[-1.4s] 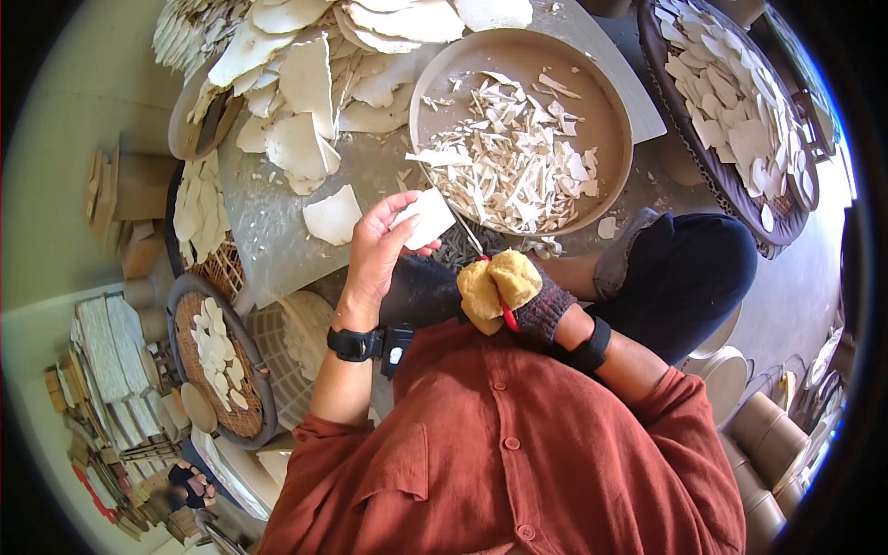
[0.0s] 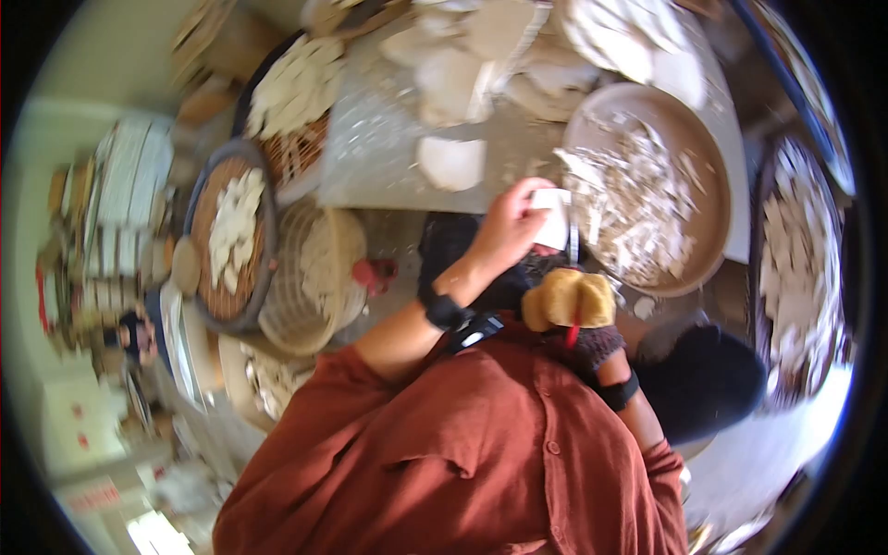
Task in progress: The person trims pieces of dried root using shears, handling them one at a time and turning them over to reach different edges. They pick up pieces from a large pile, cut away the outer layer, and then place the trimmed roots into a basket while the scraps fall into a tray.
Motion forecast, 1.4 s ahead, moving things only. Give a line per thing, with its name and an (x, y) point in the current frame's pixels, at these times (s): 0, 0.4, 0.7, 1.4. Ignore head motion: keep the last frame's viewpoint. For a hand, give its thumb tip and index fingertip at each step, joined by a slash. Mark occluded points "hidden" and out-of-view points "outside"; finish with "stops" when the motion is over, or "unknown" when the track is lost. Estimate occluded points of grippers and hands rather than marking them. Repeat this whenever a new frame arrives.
white dried root slice: (549, 218) (481, 233) (284, 251) hidden
shears with yellow-padded red handles: (572, 282) (559, 287) (558, 287) (546, 294)
left hand: (546, 215)/(553, 191) (474, 228)/(479, 204) (306, 225)/(316, 220) (464, 167)/(430, 141)
right hand: (550, 304)/(549, 283) (552, 302)/(543, 296) (541, 309)/(542, 301) (534, 327)/(537, 309)

